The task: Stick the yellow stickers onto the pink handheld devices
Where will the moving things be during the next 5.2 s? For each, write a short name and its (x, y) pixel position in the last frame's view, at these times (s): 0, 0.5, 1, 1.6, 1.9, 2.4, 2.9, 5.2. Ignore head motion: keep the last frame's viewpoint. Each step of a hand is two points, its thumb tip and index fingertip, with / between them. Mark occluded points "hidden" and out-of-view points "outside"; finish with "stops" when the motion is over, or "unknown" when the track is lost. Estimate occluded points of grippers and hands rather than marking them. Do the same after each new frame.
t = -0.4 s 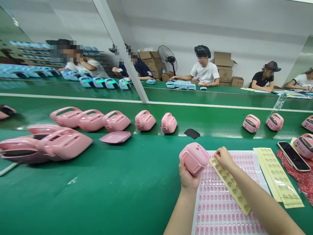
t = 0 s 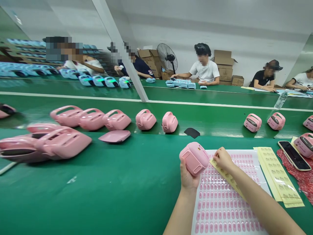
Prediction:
pink handheld device with handle: (195, 159) (198, 159) (205, 162) (205, 162) (206, 160) (206, 157) (204, 156) outside
yellow sticker sheet: (230, 181) (234, 178) (249, 182) stops
white sheet of pink stickers: (231, 197) (231, 197) (231, 197) (231, 197) (231, 197) (231, 197) (226, 193) (233, 200)
left hand: (181, 156)/(188, 148) (188, 156)/(191, 147) (198, 157)/(196, 150) (198, 157)/(196, 148) (210, 161)/(196, 148) (202, 153)/(203, 147) (204, 152)/(202, 145) outside/(221, 215)
right hand: (215, 157)/(214, 159) (219, 154)/(222, 155) (209, 162)/(210, 162) (208, 159)/(210, 160) (212, 154)/(213, 156) (273, 210)/(265, 191) outside/(271, 217) outside/(257, 211)

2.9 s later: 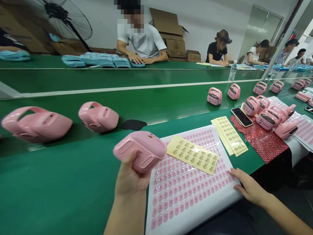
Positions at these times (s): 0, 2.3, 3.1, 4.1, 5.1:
pink handheld device with handle: (140, 151) (188, 221) (191, 207) (180, 183) (177, 184)
white sheet of pink stickers: (188, 174) (194, 177) (189, 176) (196, 187) (196, 187)
left hand: (136, 147)/(134, 140) outside/(179, 198) (169, 214)/(174, 194) (164, 188)/(180, 164) (163, 187)/(178, 171)
right hand: (235, 185)/(227, 173) (218, 204)/(214, 175) (234, 188)/(227, 178) (193, 182)/(200, 165) (196, 189)/(190, 177)

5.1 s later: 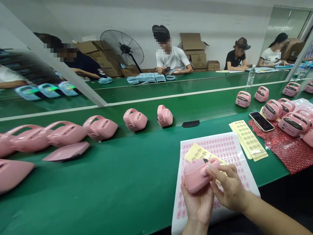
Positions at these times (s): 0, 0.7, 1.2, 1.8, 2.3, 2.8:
pink handheld device with handle: (200, 174) (201, 169) (213, 173) (217, 180) (216, 180) (215, 183)
left hand: (189, 175)/(201, 163) (187, 172)/(196, 156) (219, 190)/(198, 155) (211, 197)/(210, 162) (213, 197)/(209, 161) (214, 204)/(207, 164)
right hand: (215, 181)/(211, 168) (252, 192)/(245, 182) (247, 170)/(248, 155) (225, 174)/(213, 153) (222, 181)/(215, 166) (218, 188)/(214, 146)

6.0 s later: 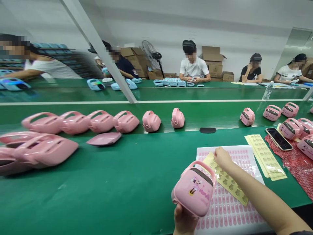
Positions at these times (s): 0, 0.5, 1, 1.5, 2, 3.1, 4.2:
pink handheld device with handle: (194, 190) (195, 188) (199, 188) (197, 178) (207, 164) (205, 173) (219, 177)
yellow sticker sheet: (227, 180) (228, 179) (228, 174) (231, 185) (233, 191) (231, 194) (243, 200)
left hand: (175, 199)/(176, 185) (172, 192)/(180, 175) (178, 187)/(185, 172) (183, 173)/(190, 164) (198, 151)/(208, 151) (193, 163)/(202, 159) (214, 163)/(208, 157)
right hand: (217, 156)/(213, 158) (217, 156)/(216, 158) (216, 156)/(214, 159) (217, 163)/(218, 163) (224, 163)/(227, 164) (222, 164)/(223, 165) (220, 174)/(223, 175)

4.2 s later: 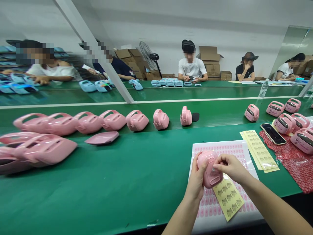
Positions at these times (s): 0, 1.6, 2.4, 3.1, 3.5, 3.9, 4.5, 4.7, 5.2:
pink handheld device with handle: (210, 168) (197, 161) (210, 169) (209, 170) (211, 173) (218, 176) (220, 183) (220, 183) (221, 190)
white sheet of pink stickers: (224, 184) (217, 180) (222, 184) stops
left hand: (207, 157)/(203, 152) (203, 156)/(198, 148) (200, 169)/(211, 158) (199, 170)/(212, 160) (203, 170)/(215, 162) (224, 195)/(208, 156) (219, 202)/(213, 165) (219, 202)/(213, 166) (217, 215)/(214, 169)
right hand: (213, 167)/(215, 168) (255, 208)/(246, 204) (224, 165)/(230, 163) (224, 167)/(224, 160) (222, 166)/(231, 146) (233, 161)/(232, 146) (227, 174)/(219, 152) (227, 174)/(218, 154) (221, 170)/(222, 145)

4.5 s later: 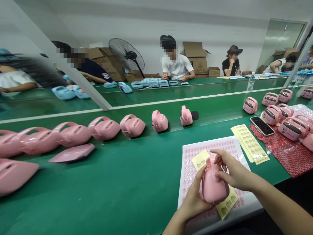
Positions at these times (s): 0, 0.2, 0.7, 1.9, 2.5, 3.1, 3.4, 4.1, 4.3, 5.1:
pink handheld device with handle: (214, 182) (214, 182) (215, 189) (225, 108) stops
pink handheld device with handle: (186, 116) (186, 116) (186, 116) (188, 116) (169, 174) (177, 178) (176, 175) (176, 174) (176, 173) (178, 172)
yellow sticker sheet: (223, 196) (223, 196) (223, 196) (223, 196) (223, 196) (215, 182) (216, 180) (216, 180) (219, 177) (218, 176)
left hand: (214, 201)/(204, 166) (213, 202)/(205, 167) (212, 216)/(205, 170) unknown
right hand: (219, 173)/(209, 152) (219, 173)/(207, 155) (212, 171)/(212, 144) (188, 115)/(192, 105) (189, 151)/(190, 144) (203, 155)/(202, 157) (203, 157)/(203, 158) (203, 156)/(203, 158) (204, 157)/(205, 158) (205, 155)/(201, 155)

